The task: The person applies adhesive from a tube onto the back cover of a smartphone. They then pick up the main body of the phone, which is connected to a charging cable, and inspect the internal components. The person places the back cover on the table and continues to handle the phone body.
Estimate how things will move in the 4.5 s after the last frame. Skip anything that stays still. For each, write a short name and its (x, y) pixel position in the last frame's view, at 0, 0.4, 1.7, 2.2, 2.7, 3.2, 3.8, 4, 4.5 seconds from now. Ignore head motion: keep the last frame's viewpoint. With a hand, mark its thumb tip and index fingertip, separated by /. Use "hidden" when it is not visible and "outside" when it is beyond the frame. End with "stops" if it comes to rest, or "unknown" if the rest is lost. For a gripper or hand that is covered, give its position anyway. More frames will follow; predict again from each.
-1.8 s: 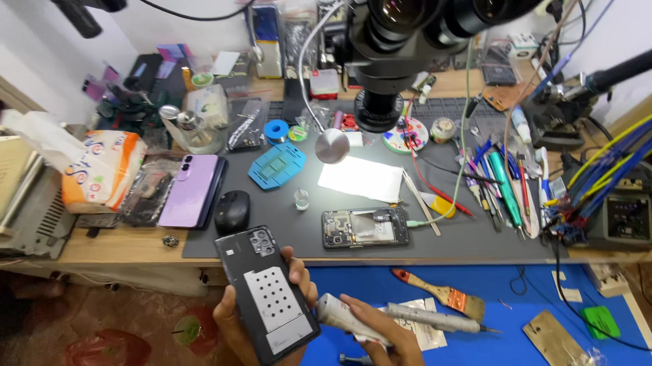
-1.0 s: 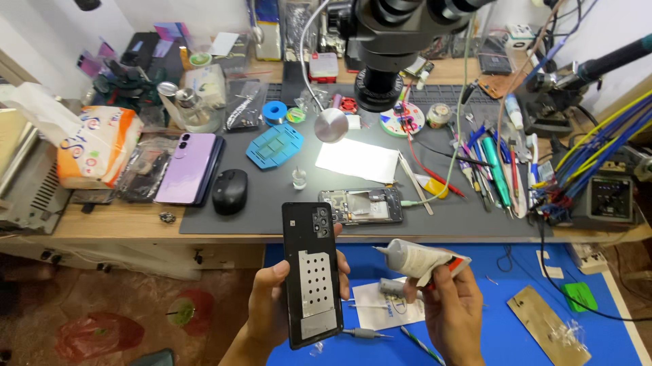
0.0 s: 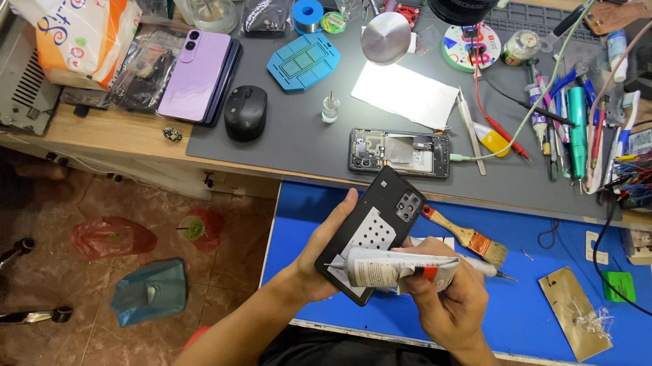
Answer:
white adhesive tube: (397, 269) (390, 270) (399, 256) (410, 251) (419, 243) (429, 237) (441, 226) (445, 222) (459, 210)
left hand: (356, 191)/(411, 232) (355, 191)/(410, 232) (355, 196)/(410, 250) (356, 196)/(414, 252) (357, 198)/(417, 245) (358, 201)/(421, 238) (361, 203)/(421, 234) (361, 203)/(424, 230) (364, 206)/(423, 242)
right hand: (416, 279)/(404, 253) (405, 276)/(394, 253) (417, 261)/(412, 260) (425, 251)/(422, 258) (433, 245)/(433, 255) (444, 239)/(438, 243) (459, 228)/(456, 226) (464, 224)/(457, 228) (477, 211)/(472, 208)

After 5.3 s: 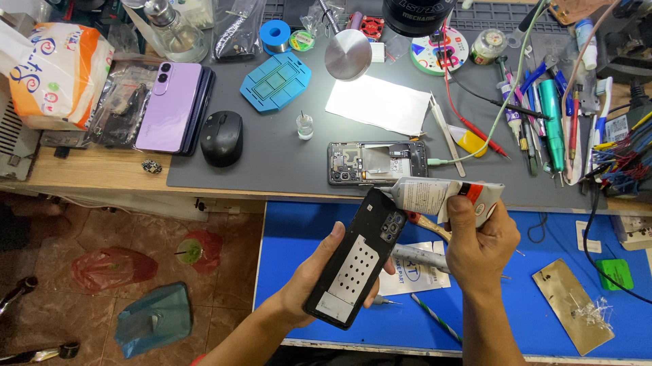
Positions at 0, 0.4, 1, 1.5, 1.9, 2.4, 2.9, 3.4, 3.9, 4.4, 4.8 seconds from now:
black phone back cover: (354, 259) (350, 255) (338, 245) (332, 240) (331, 238) (328, 235) (325, 231) (319, 226) (307, 219) (295, 215) (284, 210)
white adhesive tube: (444, 198) (441, 199) (440, 200) (438, 202) (432, 209) (421, 215) (410, 222) (397, 235) (390, 246) (386, 260) (382, 270)
left hand: (341, 223)/(394, 252) (336, 219)/(389, 255) (319, 211)/(377, 231) (313, 209)/(368, 228) (311, 209)/(368, 238) (307, 209)/(361, 221) (302, 208)/(358, 227) (293, 206)/(351, 216) (273, 198)/(328, 196) (260, 193)/(319, 194) (244, 191)/(305, 186)
right hand: (459, 197)/(455, 204) (455, 199)/(454, 208) (453, 201)/(451, 214) (450, 203)/(449, 214) (442, 208)/(445, 224) (432, 216)/(434, 224) (420, 223)/(426, 234) (406, 237)/(411, 241) (400, 249)/(405, 250) (396, 263)/(406, 267) (394, 277)/(397, 271)

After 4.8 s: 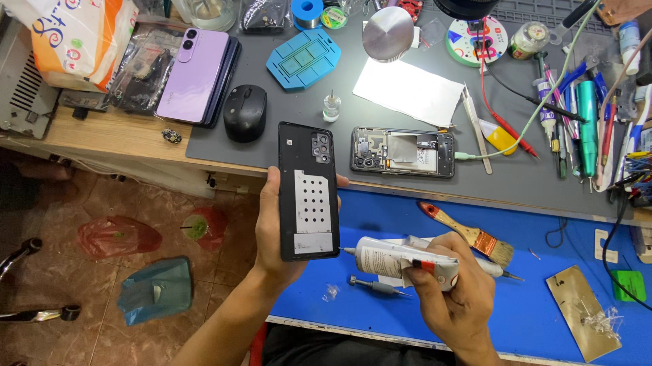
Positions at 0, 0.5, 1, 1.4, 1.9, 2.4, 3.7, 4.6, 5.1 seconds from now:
black phone back cover: (309, 191) (302, 191) (300, 191) (304, 191) (310, 194) (317, 197) (334, 208) (344, 215) (349, 222)
white adhesive tube: (403, 261) (401, 266) (397, 267) (403, 269) (394, 273) (386, 275) (382, 273) (394, 248) (405, 227)
left hand: (270, 168)/(331, 169) (261, 170)/(321, 164) (258, 171)/(316, 163) (262, 170)/(323, 168) (272, 172)/(329, 171) (281, 175)/(337, 181) (303, 183)/(368, 206) (314, 188)/(374, 206) (322, 191)/(374, 207)
right hand: (417, 269)/(418, 264) (413, 276)/(415, 263) (410, 278)/(413, 267) (417, 280)/(421, 266) (405, 281)/(407, 262) (396, 286)/(398, 264) (396, 282)/(394, 261) (408, 256)/(405, 256) (421, 237)/(420, 233)

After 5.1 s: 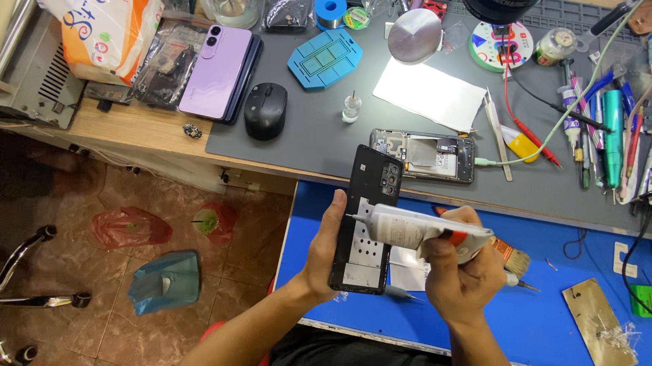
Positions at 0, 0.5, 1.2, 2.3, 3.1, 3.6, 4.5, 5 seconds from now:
black phone back cover: (367, 224) (360, 217) (286, 181) (291, 194) (338, 215) (268, 172) (366, 251) (476, 341)
white adhesive tube: (424, 231) (497, 200) (430, 250) (369, 264) (379, 268) (405, 248) (510, 252) (561, 262)
left hand: (341, 192)/(393, 210) (330, 184)/(397, 198) (252, 157)/(321, 156) (249, 166)/(328, 166) (294, 187)/(374, 199) (227, 160)/(301, 134) (366, 361)/(464, 347) (355, 357)/(465, 322)
right hand: (441, 242)/(439, 238) (535, 202)/(489, 184) (430, 274)/(414, 222) (361, 271)/(353, 236) (366, 267)/(356, 237) (388, 265)/(401, 224) (498, 270)/(506, 234) (536, 268)/(560, 232)

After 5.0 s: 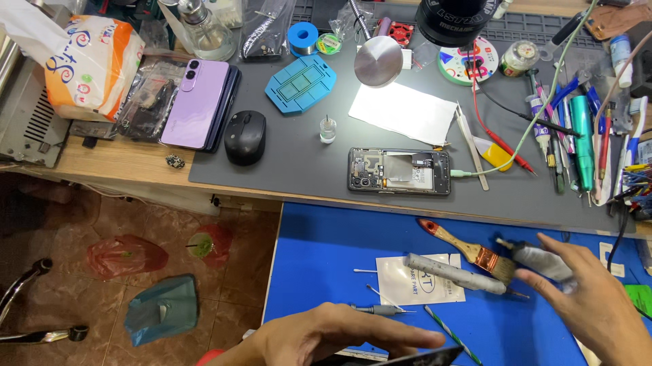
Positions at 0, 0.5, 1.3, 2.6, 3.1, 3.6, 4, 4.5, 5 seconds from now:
black phone back cover: (413, 359) (346, 329) (287, 203) (292, 189) stops
white adhesive tube: (543, 264) (580, 263) stops
opened smartphone body: (398, 172) (398, 172) (400, 172) (530, 165) (519, 161) (492, 158) (485, 163) (475, 164) (446, 152)
left hand: outside/(429, 336) outside/(349, 293) (230, 200)/(260, 202) (395, 271)/(383, 237) (453, 98)/(542, 82) (435, 75)/(555, 73) (424, 85)/(547, 77) (393, 91)/(515, 71) (360, 95)/(475, 77)
right hand: (519, 272)/(540, 234) (452, 246)/(457, 207) (400, 199)/(403, 149) (586, 172)/(498, 143) (569, 164)/(490, 148) (593, 145)/(498, 116) (593, 143)/(483, 111) (647, 203)/(563, 175) (558, 194)/(528, 187)

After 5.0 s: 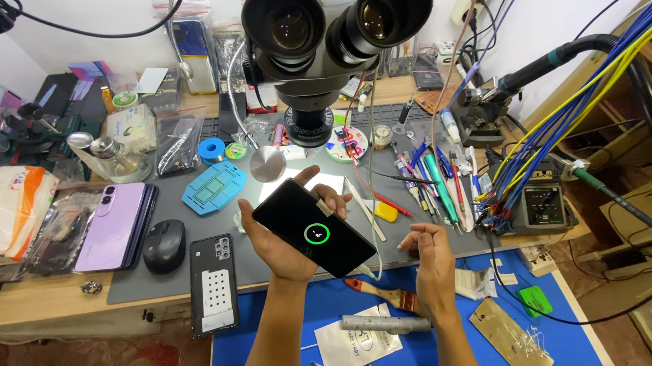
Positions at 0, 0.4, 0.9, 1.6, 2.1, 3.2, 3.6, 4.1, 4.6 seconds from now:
opened smartphone body: (314, 228) (309, 236) (312, 249) (301, 256) (299, 258) stops
left hand: (241, 199)/(319, 172) (238, 212)/(308, 185) (245, 229)/(306, 202) (230, 243)/(290, 213) (228, 248)/(283, 207) (223, 251)/(279, 212) (222, 252)/(276, 214) (222, 252)/(278, 215) (226, 248)/(278, 218)

